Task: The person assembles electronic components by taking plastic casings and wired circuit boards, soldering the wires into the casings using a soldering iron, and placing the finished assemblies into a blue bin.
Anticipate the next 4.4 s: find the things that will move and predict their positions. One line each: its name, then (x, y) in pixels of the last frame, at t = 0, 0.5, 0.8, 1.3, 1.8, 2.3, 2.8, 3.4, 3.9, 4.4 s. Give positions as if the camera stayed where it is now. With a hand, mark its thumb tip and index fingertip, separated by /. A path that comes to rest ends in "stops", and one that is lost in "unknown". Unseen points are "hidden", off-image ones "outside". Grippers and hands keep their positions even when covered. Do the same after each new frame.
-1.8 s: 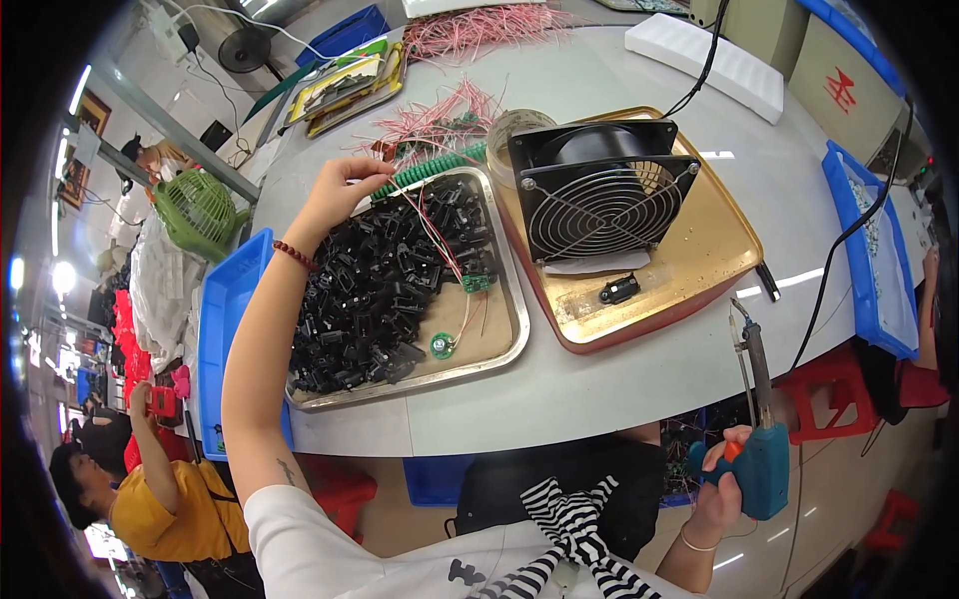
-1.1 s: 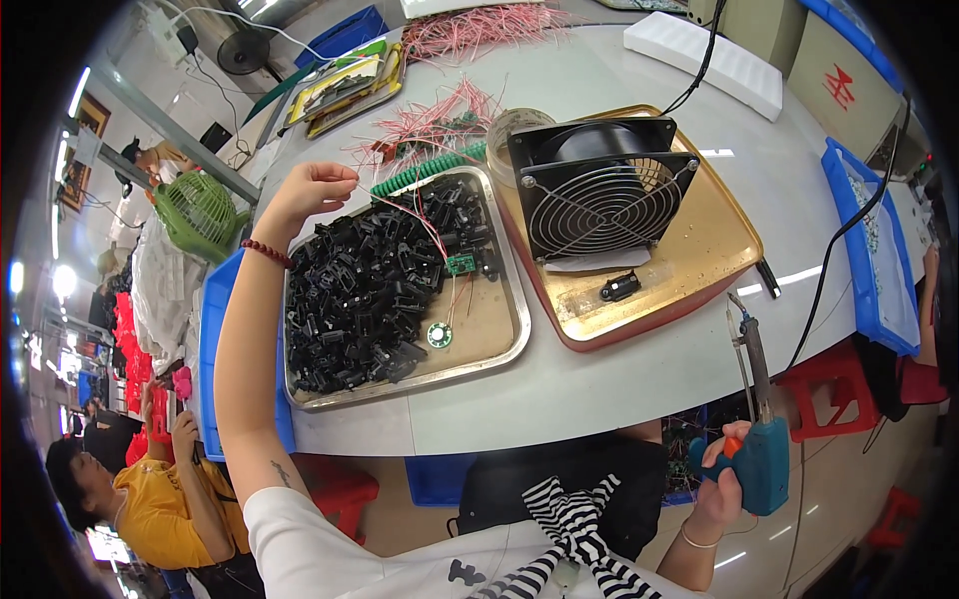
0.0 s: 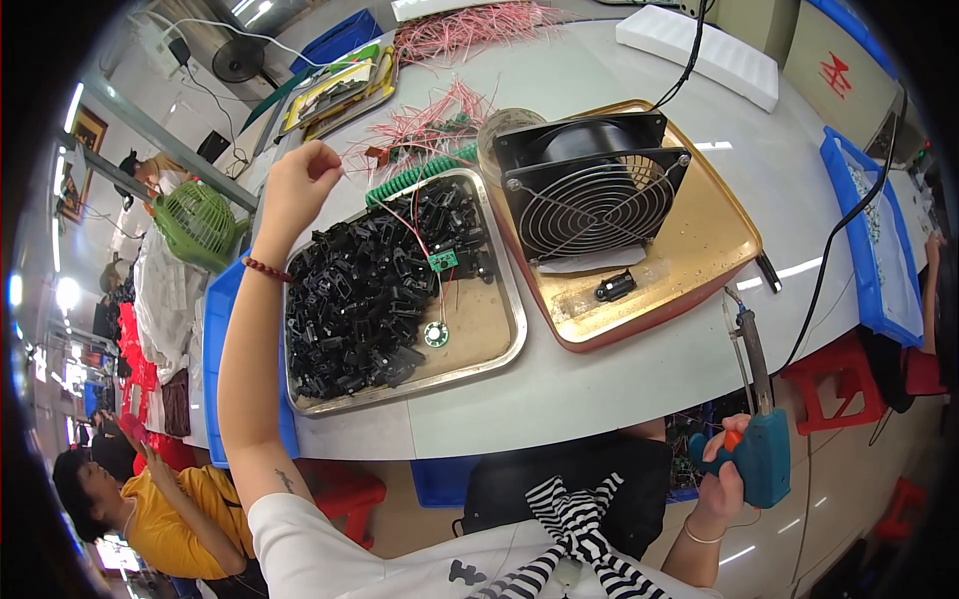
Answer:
green circuit board with wires: (442, 261) (414, 245) (421, 235) (444, 234) stops
left hand: (336, 169)/(333, 162) (323, 158)/(329, 154) (315, 152)/(326, 149) (347, 171)/(351, 176) (346, 170)/(349, 180) (345, 174)/(347, 180) (347, 181)/(346, 179) (343, 181)/(346, 171) (347, 181)/(351, 169) (361, 197)/(360, 198)

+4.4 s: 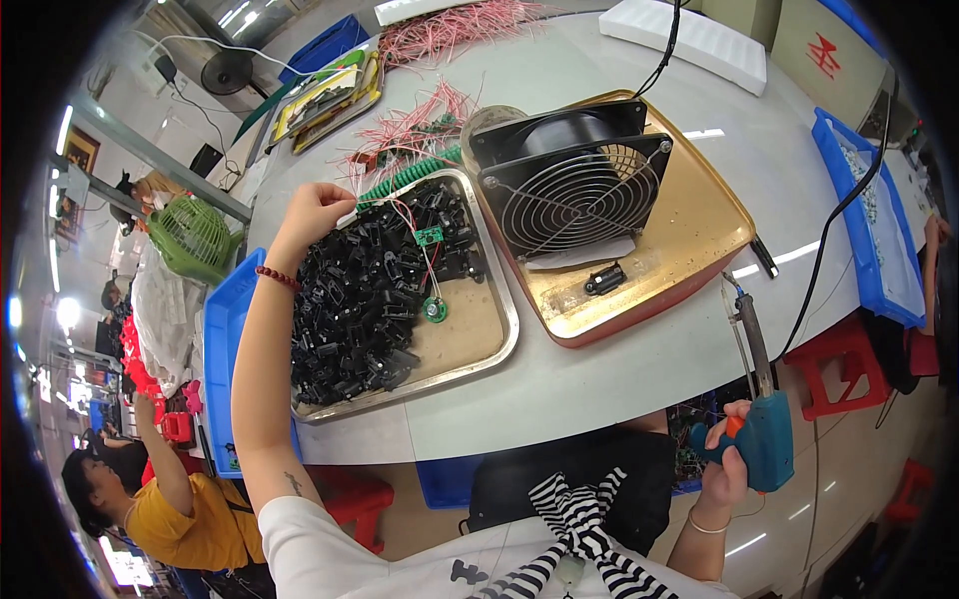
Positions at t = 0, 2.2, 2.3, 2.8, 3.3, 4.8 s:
teal soldering gun: (766, 422) (766, 420) (766, 420) (765, 421) (767, 420) (787, 439)
green circuit board with wires: (429, 235) (429, 236) (428, 235) (434, 236) (435, 234) (604, 373)
left hand: (351, 202)/(351, 203) (354, 183)/(369, 180) (354, 185)/(368, 183) (339, 176)/(353, 167) (360, 215)/(363, 196) (627, 387)/(632, 386)
right hand: (729, 451)/(743, 402) (730, 449)/(743, 402) (730, 450)/(743, 402) (729, 451)/(742, 402) (731, 450)/(744, 402) (707, 439)/(768, 397)

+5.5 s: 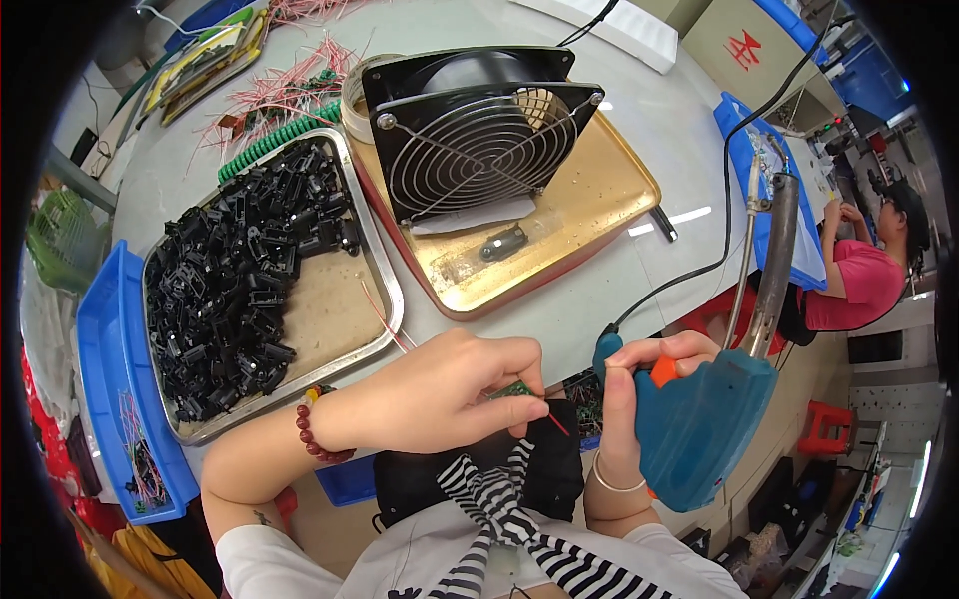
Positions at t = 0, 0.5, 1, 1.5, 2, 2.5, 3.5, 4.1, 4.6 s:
teal soldering gun: (712, 404) (693, 402) (670, 406) (685, 412) (645, 400) (643, 396) (651, 388) (658, 388) (659, 390)
green circuit board with wires: (512, 392) (511, 352) (487, 347) (442, 259) (438, 258) (440, 258) (442, 259) (445, 258) (450, 234)
left hand: (539, 407)/(526, 402) (545, 357)/(534, 361) (519, 350)/(513, 345) (473, 243)/(467, 239) (467, 243)/(461, 240) (464, 245)/(459, 243) (464, 248)/(458, 242) (468, 248)/(462, 241) (452, 262)/(460, 248)
right hand: (606, 372)/(671, 348) (591, 380)/(653, 357) (567, 384)/(617, 359) (630, 434)/(644, 380) (596, 418)/(601, 397) (593, 414)/(595, 403) (606, 424)/(610, 372) (612, 424)/(618, 370) (617, 426)/(623, 371)

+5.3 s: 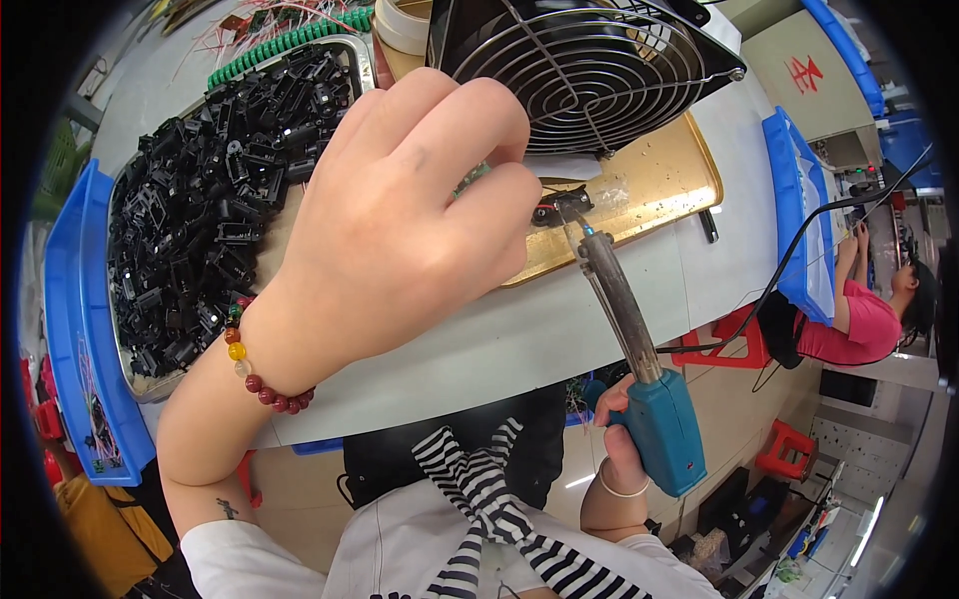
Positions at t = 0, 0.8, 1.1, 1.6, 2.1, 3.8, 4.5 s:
teal soldering gun: (661, 409) (669, 396) (688, 404) (689, 406) (691, 407) (690, 388) (694, 403)
green circuit board with wires: (472, 178) hidden hidden hidden (488, 199) hidden hidden
left hand: (471, 201)/(497, 189) (477, 204)/(499, 190) (479, 207)/(501, 194) (480, 217)/(505, 206) (497, 218)/(468, 190) (91, 435)/(84, 446) (248, 261)/(237, 241)
right hand: (606, 413)/(614, 408) (621, 426)/(628, 373) (633, 437)/(647, 374) (638, 437)/(650, 378) (641, 437)/(654, 381) (650, 411)/(660, 357) (655, 430)/(666, 367)

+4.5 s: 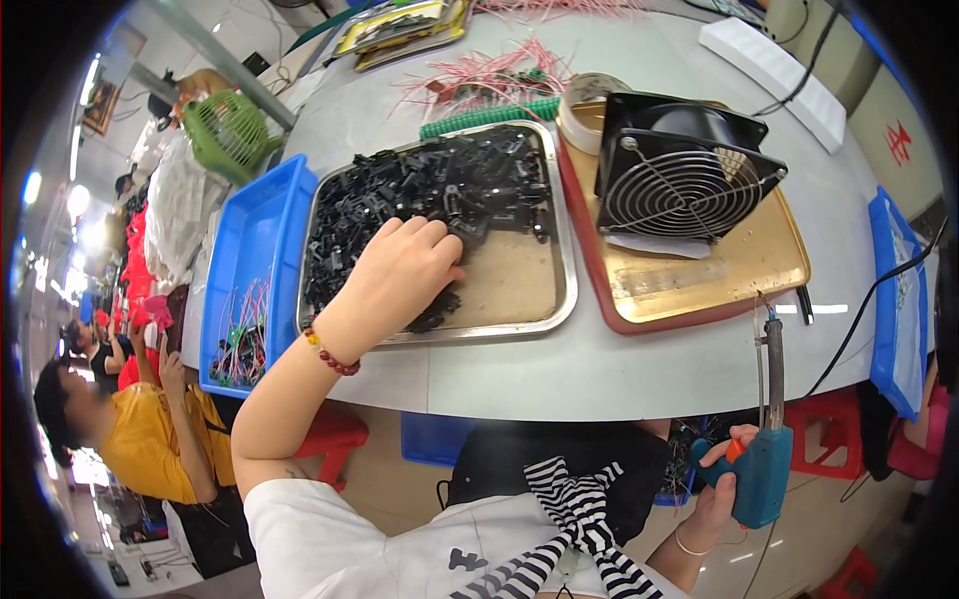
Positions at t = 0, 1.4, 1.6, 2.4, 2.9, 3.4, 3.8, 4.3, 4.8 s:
black plastic casing: hidden (474, 272) (509, 263) (535, 279) (652, 278) (648, 278) (638, 280) stops
black plastic casing: hidden hidden hidden hidden hidden hidden (495, 263) (494, 259) (565, 264)
left hand: (452, 279)/(449, 263) (466, 283)/(468, 266) (501, 279)/(505, 260) (514, 290)/(519, 280) (617, 288)/(626, 278) (615, 287)/(624, 278) (488, 262)/(496, 250) (508, 270)/(509, 244) (540, 265)/(548, 253)

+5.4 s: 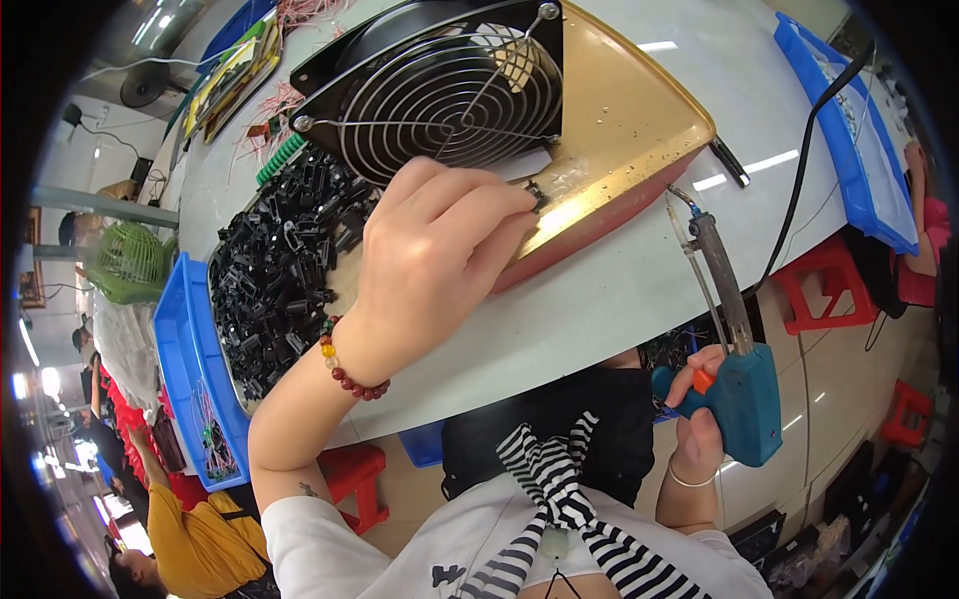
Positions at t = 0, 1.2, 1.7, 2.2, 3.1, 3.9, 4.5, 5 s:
teal soldering gun: (746, 385) (697, 386) (703, 377) (713, 372) (719, 371) (740, 377) stops
black plastic casing: (533, 195) (519, 209) stops
brown-backed circuit board with wires: hidden hidden hidden hidden hidden hidden (359, 268) (375, 293)
right hand: (700, 414)/(707, 354) (656, 408)/(665, 367) (658, 403)/(667, 354) (671, 410)/(676, 349) (673, 408)/(680, 344) (696, 411)/(705, 350) stops

